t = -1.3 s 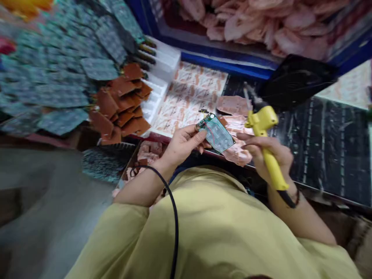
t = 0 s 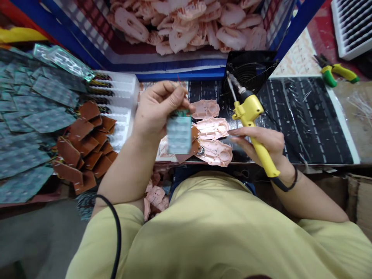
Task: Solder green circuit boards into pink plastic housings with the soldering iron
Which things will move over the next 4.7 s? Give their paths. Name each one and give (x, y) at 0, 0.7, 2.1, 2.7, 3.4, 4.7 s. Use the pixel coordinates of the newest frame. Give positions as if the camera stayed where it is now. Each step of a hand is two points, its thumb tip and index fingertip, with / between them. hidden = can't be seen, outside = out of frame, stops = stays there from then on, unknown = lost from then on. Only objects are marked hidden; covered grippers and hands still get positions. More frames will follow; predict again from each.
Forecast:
yellow soldering iron: (251, 121) (262, 115) (247, 116) (247, 111) (243, 111) (278, 127)
green circuit board: (179, 133) (181, 127) (182, 128) (184, 125) stops
left hand: (190, 88)/(186, 99) (196, 112)/(199, 111) (199, 114)/(201, 114) (200, 109)/(201, 108) stops
right hand: (231, 141)/(231, 135) (249, 134)/(260, 99) (242, 121)/(245, 115) (242, 115)/(247, 109) (240, 117)/(242, 112) (260, 146)/(267, 126)

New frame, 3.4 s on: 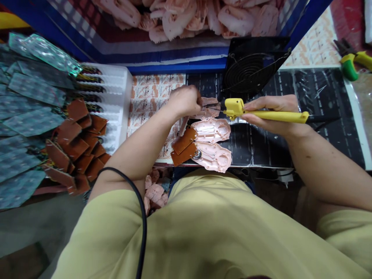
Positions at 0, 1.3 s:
yellow soldering iron: (244, 112) (284, 134)
right hand: (240, 118)/(243, 112) (262, 154)/(272, 132)

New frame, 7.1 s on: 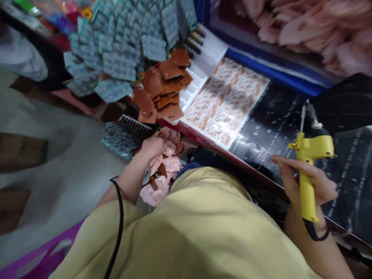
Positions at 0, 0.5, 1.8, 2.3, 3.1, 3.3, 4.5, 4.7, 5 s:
yellow soldering iron: hidden outside outside (352, 163) (290, 124) (283, 118) (327, 158) (332, 163) outside
pink plastic housing: hidden hidden hidden (265, 123) (265, 122) (262, 122) (294, 141) (298, 142) (285, 145)
pink plastic housing: hidden hidden hidden (256, 130) (250, 126) (250, 126) (250, 126) (250, 126) (249, 147)
pink plastic ring frame: hidden hidden hidden hidden hidden hidden (272, 122) (272, 122) (273, 109)
left hand: (170, 141)/(166, 145) (320, 83)/(320, 65) (279, 60)/(309, 45) (251, 138)/(263, 127) unknown

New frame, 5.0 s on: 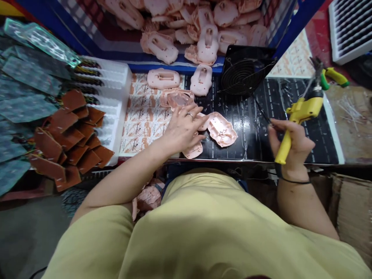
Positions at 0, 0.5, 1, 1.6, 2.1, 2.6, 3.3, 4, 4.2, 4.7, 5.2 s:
yellow soldering iron: (299, 116) (302, 119) (243, 124) (252, 131) (255, 128) (238, 127) (361, 137) (240, 129) (240, 129) (243, 133) (228, 131)
pink plastic housing: (221, 129) (221, 129) (223, 127) (222, 143) (216, 143) (216, 146) (216, 146) (216, 146) (216, 144) (219, 147) (206, 149)
pink plastic housing: (192, 149) (191, 137) (192, 138) (199, 124) stops
pink plastic housing: (179, 98) (170, 101) (156, 101) (156, 101) (156, 101) (156, 101) (156, 101) (168, 105) (160, 104) (186, 110) (184, 108)
pink plastic housing: hidden hidden (147, 117) (147, 117) (147, 117) (147, 117) (155, 120) (157, 106) (139, 100) stops
pink plastic ring frame: (185, 111) (179, 93) (175, 95) (180, 93) (177, 79) (221, 113) (352, 120) (346, 122) stops
left hand: (204, 136)/(210, 119) (167, 93)/(166, 83) (181, 131)/(175, 117) (177, 106)/(179, 102) (165, 72)/(166, 75) (214, 112)/(208, 114) (169, 138)/(163, 124) (171, 129)/(178, 117) (169, 119)/(169, 107) (183, 118)/(190, 111) (172, 109)/(168, 102)
right hand: (267, 131)/(273, 123) (264, 133)/(277, 122) (223, 144)/(226, 132) (234, 155)/(236, 142) (232, 147)/(238, 137) (219, 143)/(223, 135) (321, 128)/(358, 112) (224, 155)/(226, 139) (224, 155)/(227, 140) (228, 158)/(230, 143) (218, 158)/(218, 140)

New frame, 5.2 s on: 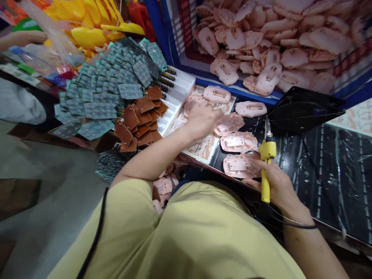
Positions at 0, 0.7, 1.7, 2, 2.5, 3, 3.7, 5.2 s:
yellow soldering iron: (267, 158) (281, 155) (275, 162) (277, 159) (282, 161) (280, 176) (278, 200) (284, 190)
green circuit board: hidden (181, 87) (247, 160) (231, 141) (217, 142) (209, 143) (209, 143) hidden
pink plastic housing: (241, 166) (242, 166) (250, 171) (247, 165) (243, 161) (238, 160) stops
left hand: (221, 120)/(218, 113) (172, 84)/(171, 85) (257, 140)/(244, 143) (248, 128)/(236, 125) (235, 155)/(233, 157) (234, 158)/(229, 158) (233, 158)/(229, 159) (233, 154)/(231, 156)
right hand: (246, 180)/(253, 163) (253, 169)/(260, 160) (246, 174)/(257, 170) (251, 180)/(261, 164) (248, 173)/(258, 165) unknown

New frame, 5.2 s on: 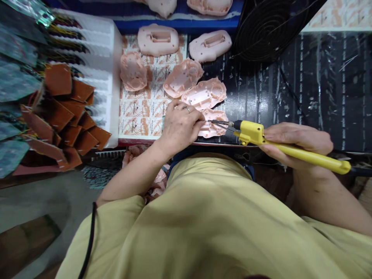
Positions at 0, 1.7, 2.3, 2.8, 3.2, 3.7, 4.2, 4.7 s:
yellow soldering iron: (262, 139) (235, 86) (251, 97) (235, 109) (258, 78) (248, 72) (228, 72) (266, 102)
green circuit board: hidden hidden (206, 123) (197, 129) (175, 102) (173, 99) hidden hidden
pink plastic housing: (204, 94) (207, 99) (207, 93) (207, 93) (212, 96) (211, 95) (211, 96) (213, 105)
left hand: (202, 120)/(202, 123) (22, 39)/(12, 41) (206, 119)/(209, 103) (208, 91)/(214, 93) (172, 57)/(179, 69) (207, 58)/(192, 66) (209, 85)/(207, 87) (199, 100)/(205, 101)
right hand: (254, 149)/(265, 142) (228, 111)/(223, 106) (223, 120)/(232, 118) (213, 132)/(212, 135) (229, 109)/(231, 99) (234, 103)/(231, 96) (226, 95)/(217, 88) (244, 131)/(241, 113)

